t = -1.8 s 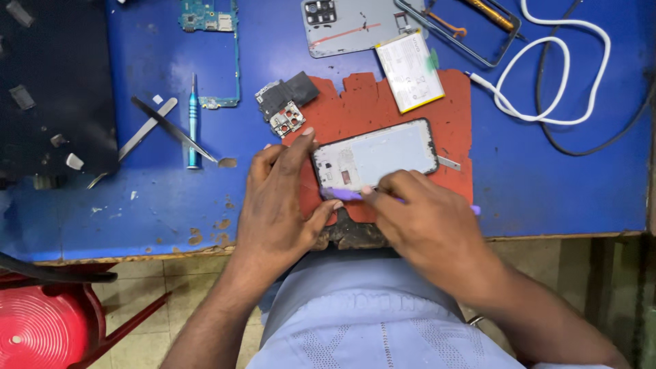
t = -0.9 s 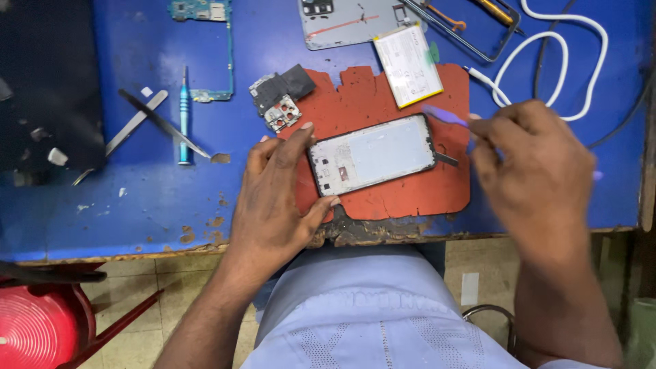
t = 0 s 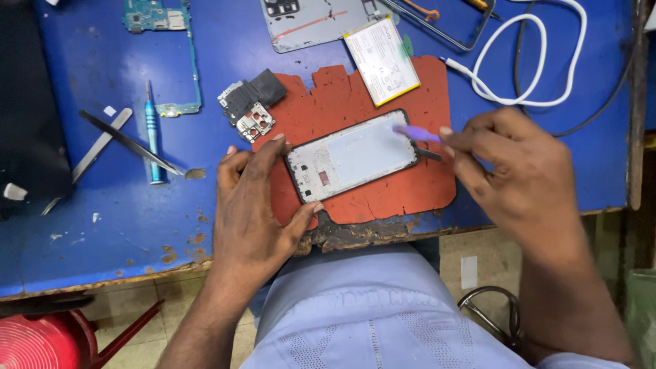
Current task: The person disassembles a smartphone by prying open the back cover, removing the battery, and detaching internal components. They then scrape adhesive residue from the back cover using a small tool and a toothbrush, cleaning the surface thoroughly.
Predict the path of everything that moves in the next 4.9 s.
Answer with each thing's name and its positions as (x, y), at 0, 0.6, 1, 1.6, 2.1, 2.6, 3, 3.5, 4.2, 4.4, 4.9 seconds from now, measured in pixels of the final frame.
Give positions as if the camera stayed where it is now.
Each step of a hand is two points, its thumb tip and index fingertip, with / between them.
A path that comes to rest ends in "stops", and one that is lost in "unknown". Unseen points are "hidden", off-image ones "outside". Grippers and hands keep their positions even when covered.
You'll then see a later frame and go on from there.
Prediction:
phone chassis with black rim: (352, 157) (354, 157) (351, 156) (331, 168) (332, 170) (344, 166) (340, 165) (324, 159) (340, 157) (338, 162) (337, 166)
purple toothbrush: (477, 147) (493, 183) (450, 183) (359, 149) (360, 164) (484, 137) (496, 137) (491, 143) stops
small metal scraper blade: (429, 155) (429, 155) (429, 155) (429, 155) (429, 155) (429, 155) (429, 155) (398, 144) (410, 141) (395, 159) (375, 187)
left hand: (315, 209)/(276, 139) (316, 209)/(280, 140) (317, 208)/(283, 137) (314, 209)/(271, 130) (318, 214)/(269, 130) (313, 209)/(268, 130) (315, 216)/(272, 149) (304, 212)/(251, 160) (343, 240)/(298, 176) (344, 236)/(303, 180) (295, 209)/(304, 201)
right hand: (447, 148)/(449, 132) (462, 185)/(463, 170) (422, 189)/(417, 178) (334, 160)/(321, 144) (339, 172)/(325, 155) (471, 132)/(470, 127) (489, 135)/(496, 117) (404, 152)/(416, 143) (417, 151)/(415, 137) (401, 168)/(398, 154) (385, 194)/(383, 193)

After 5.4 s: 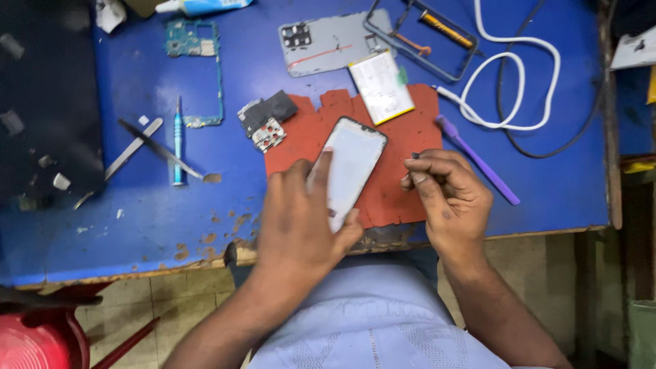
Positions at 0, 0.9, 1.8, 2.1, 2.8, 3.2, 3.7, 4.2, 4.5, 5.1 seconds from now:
phone chassis with black rim: (348, 170) (335, 170) (343, 181) (340, 184) stops
small metal scraper blade: (416, 157) hidden hidden hidden hidden hidden hidden (312, 193) (302, 198) (299, 198)
left hand: (354, 217)/(327, 150) (314, 183)/(327, 145) (322, 215)/(287, 123) (301, 219)/(277, 131) (298, 225)/(284, 141) (297, 224)/(287, 145) (298, 218)/(288, 145) stops
right hand: (416, 173)/(410, 165) (377, 197)/(371, 181) (378, 207)/(383, 189) (422, 168)/(425, 154) (418, 160)/(418, 157) (384, 174)/(385, 155) (355, 183)/(354, 171) (322, 200)/(321, 186) (309, 201)/(310, 190) (306, 201)/(309, 190)

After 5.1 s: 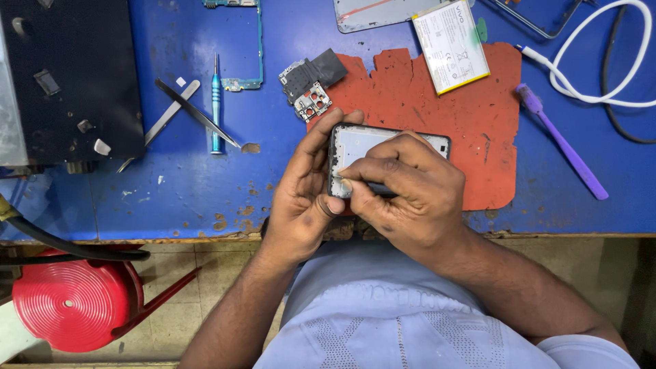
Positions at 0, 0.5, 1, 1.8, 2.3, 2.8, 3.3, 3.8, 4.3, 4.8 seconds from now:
phone chassis with black rim: (386, 164) (389, 165) (391, 167) (393, 169) (392, 167) (389, 170) (367, 213) (369, 211) (358, 224) (346, 219)
small metal scraper blade: (341, 180) (341, 186) (342, 195) (343, 186) (342, 188) (339, 201) (327, 174) (327, 167) (321, 171) (320, 185)
right hand: (348, 180)/(352, 169) (346, 185)/(351, 175) (345, 196)/(354, 189) (348, 188)/(355, 176) (346, 189)/(353, 181) (345, 203)/(347, 193) (341, 178)/(341, 164) (338, 171)/(340, 157) (331, 173)/(333, 160) (331, 185)/(327, 174)

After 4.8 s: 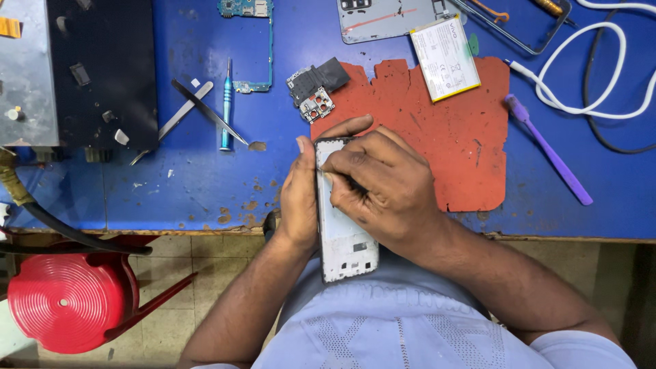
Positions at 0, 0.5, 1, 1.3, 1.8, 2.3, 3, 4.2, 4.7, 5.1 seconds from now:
phone chassis with black rim: (346, 210) (348, 198) (357, 162) (360, 159) (366, 160) (369, 165) (391, 154) (374, 157) (389, 156) (389, 157)
small metal scraper blade: (324, 174) (328, 208) (337, 235) (337, 237) hidden hidden hidden (355, 127) (356, 134) (359, 139)
left hand: (295, 136)/(362, 124) (305, 120)/(368, 123) (322, 69)/(384, 81) (332, 62)/(391, 80) (354, 65)/(409, 95) (336, 65)/(393, 65) (369, 197)/(349, 103) (374, 199)/(346, 111) (379, 198)/(350, 112) (377, 200)/(356, 110)
right hand: (334, 176)/(331, 163) (340, 215)/(336, 203) (348, 236)/(344, 227) (345, 237)/(343, 231) (352, 233)/(343, 222) (414, 213)/(413, 209) (418, 207)/(417, 199) (365, 133)/(368, 122) (363, 139)/(365, 127) (368, 147)/(369, 131)

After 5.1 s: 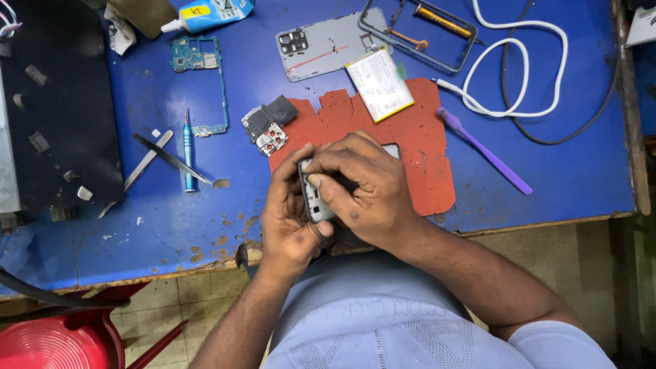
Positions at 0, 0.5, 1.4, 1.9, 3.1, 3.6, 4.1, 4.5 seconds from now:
phone chassis with black rim: (338, 186) (340, 184) (334, 189) (327, 228) (324, 233) stops
small metal scraper blade: (308, 174) (304, 208) (306, 219) (287, 180) (284, 185) (285, 181) (290, 179) (284, 187)
left hand: (330, 227)/(306, 148) (316, 225)/(308, 144) (312, 232)/(316, 148) (261, 197)/(313, 138) (269, 181)/(317, 150) (264, 186)/(314, 143) unknown
right hand: (318, 180)/(315, 166) (318, 207)/(314, 199) (325, 219)/(312, 210) (300, 183)/(299, 170) (292, 187)/(292, 176) (296, 182)/(298, 173) (300, 179)/(307, 175) (295, 188)/(296, 179)

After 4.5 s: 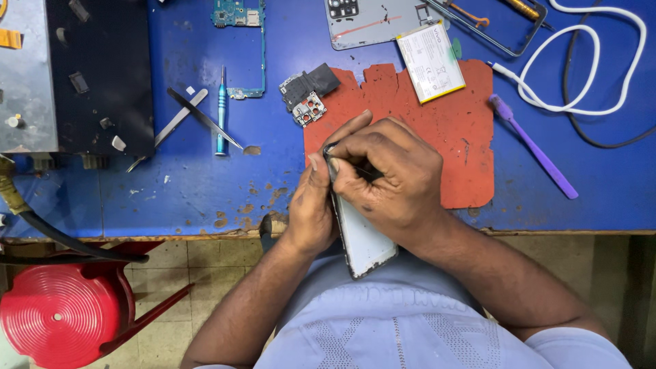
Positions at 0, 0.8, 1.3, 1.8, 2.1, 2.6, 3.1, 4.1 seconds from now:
phone chassis with black rim: (363, 211) (349, 195) (348, 174) (335, 165) (341, 134) (343, 142) (336, 143) (328, 137)
purple toothbrush: (534, 148) (534, 148) (534, 148) (534, 148) (534, 148) (461, 158) (444, 186) (414, 123)
small metal scraper blade: (330, 157) (326, 200) (325, 249) (394, 193) (430, 163) (430, 163) (430, 163) hidden
left hand: (310, 153)/(363, 120) (304, 129)/(365, 119) (307, 107)/(368, 104) (281, 111)/(337, 88) (297, 153)/(293, 75) (326, 183)/(298, 89) (312, 181)/(288, 104) (303, 181)/(278, 100)
right hand: (339, 160)/(343, 151) (338, 202)/(337, 194) (337, 248)/(332, 240) (393, 197)/(390, 185) (467, 167)/(463, 152) (439, 158)/(437, 143) (421, 189)/(415, 180) (388, 131)/(384, 116)

